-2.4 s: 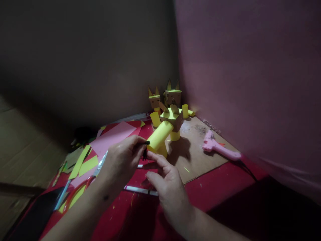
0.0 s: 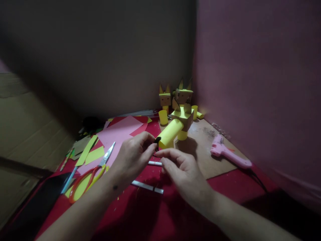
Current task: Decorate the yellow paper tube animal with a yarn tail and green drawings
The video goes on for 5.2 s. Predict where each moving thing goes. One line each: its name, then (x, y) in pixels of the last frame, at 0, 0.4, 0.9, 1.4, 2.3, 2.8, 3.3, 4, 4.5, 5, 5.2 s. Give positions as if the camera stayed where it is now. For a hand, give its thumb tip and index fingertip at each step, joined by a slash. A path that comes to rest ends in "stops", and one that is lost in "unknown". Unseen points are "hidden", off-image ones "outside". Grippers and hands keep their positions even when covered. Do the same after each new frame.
black yarn tail: (157, 141) (154, 144) (154, 144) (154, 144) (155, 143) (154, 139) (149, 137) stops
left hand: (156, 144)/(155, 147) (142, 159)/(143, 162) (145, 141)/(147, 143) (162, 145)/(158, 134) (165, 147)/(158, 131) (162, 144)/(161, 134) (159, 142)/(157, 131) (160, 141)/(158, 132) (159, 142)/(157, 131) (159, 144)/(154, 130) (158, 146)/(153, 128)
right hand: (161, 157)/(155, 158) (163, 161)/(160, 162) (170, 155)/(170, 159) (178, 140)/(168, 133) (193, 127)/(196, 120) (181, 127)/(190, 109) (189, 130)/(202, 112) (163, 133)/(162, 138) (164, 133)/(161, 137) (172, 145)/(172, 153) (173, 145)/(175, 154)

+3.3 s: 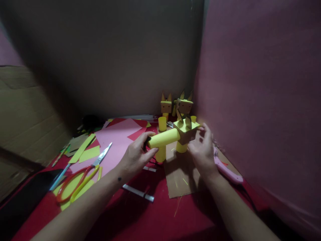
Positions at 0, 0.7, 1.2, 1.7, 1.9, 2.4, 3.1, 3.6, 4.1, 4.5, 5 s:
yellow paper tube animal: (170, 137) (170, 137) (169, 137) (170, 137) (170, 137) (170, 137) (172, 133) (160, 135) stops
black yarn tail: (147, 142) (148, 141) (148, 142) (146, 141) (146, 141) (146, 143) (146, 129) (134, 129) stops
left hand: (156, 148)/(155, 137) (157, 147)/(157, 138) (156, 148)/(156, 137) (156, 150)/(153, 135) (155, 152)/(152, 134) (153, 155)/(153, 149) (161, 145)/(160, 140) (151, 146)/(149, 140) (149, 150)/(149, 146) (151, 152)/(151, 147) (146, 152)/(148, 146)
right hand: (186, 139)/(200, 123) (161, 140)/(159, 144) (162, 140)/(159, 144) (169, 153)/(168, 161) (170, 152)/(170, 162) (197, 139)/(201, 130) (186, 145)/(188, 137) (175, 152)/(174, 143) (176, 152)/(172, 143) (177, 152)/(173, 144) (177, 153)/(174, 146)

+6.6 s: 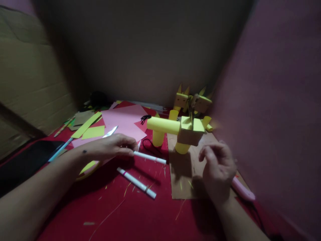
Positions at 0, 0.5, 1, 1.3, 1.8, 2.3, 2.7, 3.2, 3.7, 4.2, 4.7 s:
yellow paper tube animal: (173, 129) (173, 129) (173, 129) (173, 129) (173, 129) (173, 129) (173, 129) (172, 127) (172, 129) (170, 132) (169, 139)
black yarn tail: (145, 119) (145, 119) (145, 119) (145, 119) (145, 119) (145, 119) (145, 119) (144, 118) (143, 123) (140, 135) (150, 166)
white marker with green tip: (148, 157) (183, 161) (182, 159) (185, 174) (190, 183) (201, 185) (186, 191) (193, 184) (208, 148) (204, 137) (197, 132)
small white marker cap: hidden (156, 168) (156, 168) (155, 174) (155, 181) (133, 153) (140, 136) hidden hidden hidden hidden
left hand: (134, 153)/(131, 157) (163, 171)/(162, 172) (167, 176)/(167, 177) (166, 175)/(160, 184) (165, 182)/(152, 194) (145, 146)/(144, 148) (150, 138)/(148, 133) (160, 143)/(160, 132) (163, 144)/(159, 135) (164, 151)/(158, 143) (160, 169)/(160, 151)
right hand: (205, 148)/(203, 152) (168, 162)/(161, 164) (171, 159)/(168, 162) (165, 170)/(163, 179) (168, 176)/(169, 196) (181, 177)/(167, 178) (169, 184)/(161, 185) (175, 174)/(168, 172) (198, 141)/(198, 133) (194, 131)/(194, 127) (182, 123)/(181, 118)

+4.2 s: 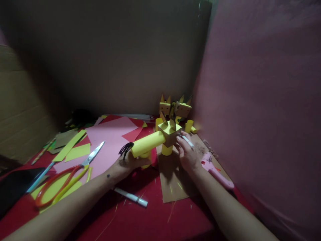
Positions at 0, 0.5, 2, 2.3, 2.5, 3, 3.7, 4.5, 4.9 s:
yellow paper tube animal: (154, 141) (155, 148) (157, 150) stops
black yarn tail: (126, 149) (138, 177) (149, 180) (149, 180) (149, 180) (149, 179) (150, 179) (151, 177) (152, 177)
white marker with green tip: (187, 141) (181, 137) (200, 141) (192, 149) (189, 143) (188, 145) (185, 147) (181, 148) (187, 141)
left hand: (152, 160)/(146, 153) (151, 178)/(149, 160) (157, 180)/(153, 165) unknown
right hand: (177, 137)/(177, 133) (167, 130)/(166, 126) (178, 138)/(179, 136) (171, 146)/(171, 144) (171, 142)/(171, 142) (171, 142)/(169, 141) (171, 145)/(168, 141) (168, 146)/(163, 140) (171, 138)/(167, 137)

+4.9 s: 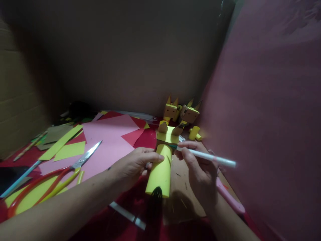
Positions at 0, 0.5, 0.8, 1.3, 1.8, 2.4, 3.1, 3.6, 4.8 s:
black yarn tail: (157, 198) (156, 197) (158, 198) (156, 200) (156, 200) (155, 200) (156, 202) (159, 204) (162, 203)
white marker with green tip: (202, 155) (197, 152) (196, 155) (193, 155) (196, 152) (196, 152) (191, 153) (190, 155) (201, 154)
left hand: (169, 158)/(161, 163) (169, 161)/(166, 161) (168, 161)/(166, 162) (165, 160)/(154, 166) (165, 160)/(154, 166) (165, 160)/(154, 166) (166, 161)/(156, 165) (164, 166)/(158, 167) (165, 148)/(158, 164)
right hand: (182, 149)/(178, 147) (177, 147)/(172, 152) (176, 151)/(171, 151) (172, 150)/(168, 150) (176, 149)/(172, 153) (175, 149)/(172, 154) (170, 150)/(167, 152) (170, 153)/(167, 154) (181, 152)/(173, 159)

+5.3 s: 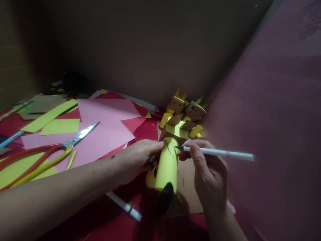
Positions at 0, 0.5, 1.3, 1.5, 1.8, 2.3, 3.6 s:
black yarn tail: (166, 197) (164, 197) (163, 197) (162, 197) (163, 198) (158, 198) (154, 199)
white marker with green tip: (215, 153) (212, 151) (215, 158) (217, 161) (228, 164) (221, 157) (213, 156)
left hand: (172, 140)/(164, 158) (168, 141)/(164, 156) (173, 141)/(166, 156) (173, 142)/(163, 156) (173, 143)/(167, 156) (173, 143)/(177, 155) (171, 146)/(179, 152)
right hand: (190, 145)/(182, 149) (189, 143)/(182, 146) (192, 150)/(184, 157) (191, 153)/(184, 162) (203, 151)/(194, 155) (199, 146)/(191, 152) (194, 147)/(187, 157)

